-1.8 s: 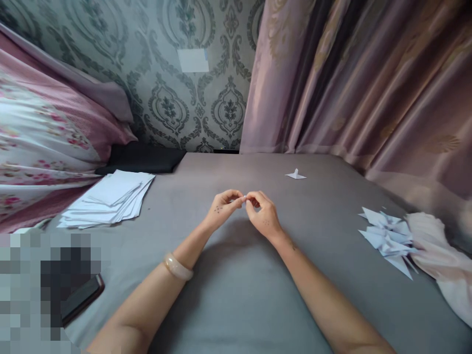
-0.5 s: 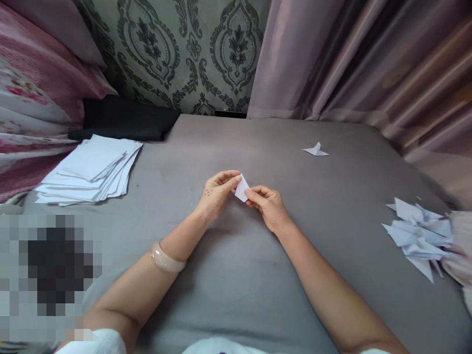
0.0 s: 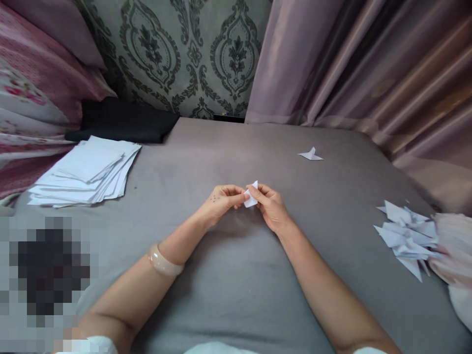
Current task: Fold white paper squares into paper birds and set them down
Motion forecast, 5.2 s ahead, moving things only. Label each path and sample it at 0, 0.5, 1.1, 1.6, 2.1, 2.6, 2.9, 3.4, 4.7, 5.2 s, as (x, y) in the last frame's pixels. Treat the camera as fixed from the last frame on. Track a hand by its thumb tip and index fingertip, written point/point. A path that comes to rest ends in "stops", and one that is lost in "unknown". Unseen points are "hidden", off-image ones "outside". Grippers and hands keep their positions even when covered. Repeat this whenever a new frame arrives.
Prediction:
left hand: (252, 195)/(248, 198) (255, 201)/(250, 207) (256, 200)/(250, 206) (247, 193)/(247, 198) (235, 198)/(246, 197) (240, 201)/(243, 198) (237, 201)/(243, 198) (240, 202)/(243, 198) (239, 198)/(242, 196) (240, 196)/(242, 197)
right hand: (250, 188)/(249, 191) (256, 183)/(250, 191) (256, 182)/(254, 188) (248, 194)/(246, 193) (255, 200)/(244, 199) (252, 205)/(247, 198) (250, 205)/(247, 198) (250, 207)/(249, 197) (252, 200)/(249, 198) (251, 199)/(250, 199)

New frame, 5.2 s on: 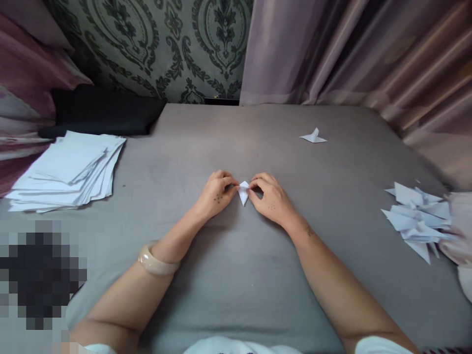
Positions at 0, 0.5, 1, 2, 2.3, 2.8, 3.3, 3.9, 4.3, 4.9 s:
white folded paper bird: (244, 192) (244, 189) (244, 189) (244, 188) (244, 188) (245, 189) (242, 171) (252, 177) (242, 193) (242, 196)
left hand: (238, 187)/(240, 188) (238, 185)/(239, 187) (239, 186)/(238, 188) (232, 191)/(245, 189) (229, 192)/(239, 191) (240, 187)/(239, 187) (241, 174)/(234, 174) (246, 185)/(240, 172) (230, 186)/(235, 181) (239, 201)/(240, 195)
right hand: (250, 190)/(248, 191) (249, 186)/(249, 190) (249, 185)/(250, 189) (258, 192)/(245, 189) (260, 192)/(248, 191) (258, 191)/(249, 187) (245, 182)/(253, 170) (253, 181)/(248, 179) (251, 195)/(242, 195) (252, 202)/(246, 196)

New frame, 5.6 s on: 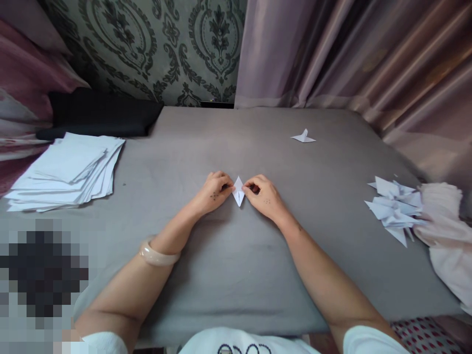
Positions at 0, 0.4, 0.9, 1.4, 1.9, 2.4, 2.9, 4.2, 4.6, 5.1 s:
white folded paper bird: (238, 192) (239, 190) (239, 190) (239, 189) (238, 190) (239, 192) (241, 179) (238, 174) (240, 178) (247, 181)
left hand: (234, 188)/(233, 189) (233, 188)/(232, 190) (234, 187)/(235, 187) (228, 195)/(240, 197) (222, 195)/(232, 200) (234, 189)/(233, 188) (237, 179)/(232, 181) (239, 180)/(237, 176) (242, 183)/(241, 178) (243, 184)/(245, 181)
right hand: (244, 188)/(244, 190) (244, 188)/(245, 191) (244, 188)/(247, 188) (243, 188)/(246, 185) (243, 189)/(246, 186) (245, 189)/(242, 185) (253, 174)/(250, 171) (245, 182)/(246, 181) (244, 182)/(243, 184) (250, 183)/(244, 182)

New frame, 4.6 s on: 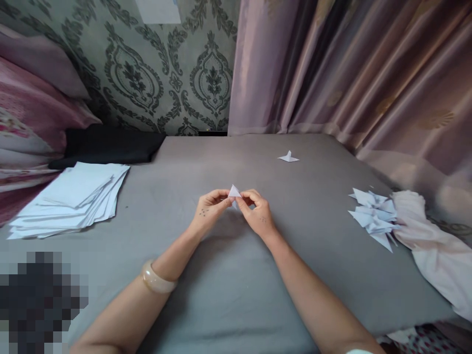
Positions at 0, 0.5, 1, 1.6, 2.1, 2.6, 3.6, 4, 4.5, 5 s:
left hand: (235, 199)/(235, 195) (236, 199)/(238, 197) (237, 203)/(237, 198) (236, 201)/(236, 202) (237, 202)/(235, 200) (238, 203)/(234, 203) (236, 200)/(233, 194) (232, 196)/(231, 194) (233, 197)/(231, 199) (229, 192)/(228, 196)
right hand: (237, 198)/(237, 200) (242, 198)/(238, 198) (242, 200)/(237, 200) (242, 201)/(235, 201) (239, 201)/(236, 202) (239, 205)/(234, 203) (237, 203)/(236, 204) (234, 202)/(236, 198) (232, 203)/(236, 204) (230, 205)/(234, 211)

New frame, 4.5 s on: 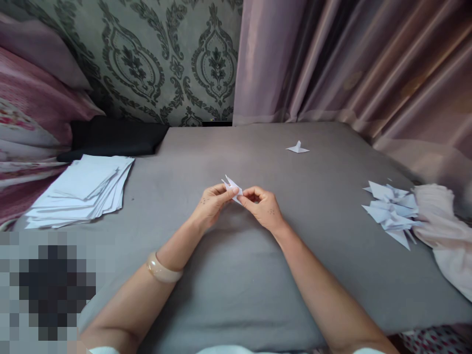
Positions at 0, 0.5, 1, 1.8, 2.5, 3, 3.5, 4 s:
white folded paper bird: (234, 189) (232, 188) (233, 193) (239, 194) (241, 194) (242, 198) stops
left hand: (239, 190)/(237, 193) (234, 185)/(234, 189) (237, 187)/(235, 191) (242, 193)/(242, 191) (246, 197)/(246, 195) (246, 199)/(246, 200) (248, 198)/(243, 191) (248, 197)/(243, 196)
right hand: (238, 197)/(242, 198) (236, 198)/(239, 205) (235, 200)/(239, 206) (241, 194)/(245, 197) (245, 193)/(247, 194) stops

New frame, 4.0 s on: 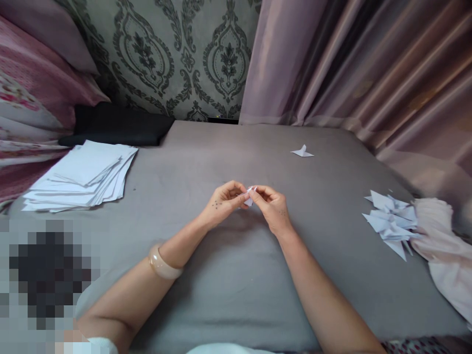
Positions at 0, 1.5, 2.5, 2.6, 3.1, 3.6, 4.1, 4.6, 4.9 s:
white folded paper bird: (249, 197) (250, 200) (243, 192) (244, 193) (248, 192) (240, 206) (241, 211) (242, 209) (242, 208)
left hand: (253, 196)/(247, 195) (255, 200)/(250, 196) (244, 188)/(241, 191) (244, 188)/(243, 191) (247, 193)/(242, 190) (247, 193)/(241, 199) (246, 195)/(242, 199) (233, 208)/(244, 207) (234, 211)/(242, 209)
right hand: (250, 191)/(249, 190) (255, 189)/(255, 192) (248, 190)/(247, 193) (249, 190)/(248, 193) (252, 190)/(251, 193) (243, 202)/(243, 206) (244, 207)/(244, 212) (245, 204)/(243, 207) (249, 207)/(244, 203)

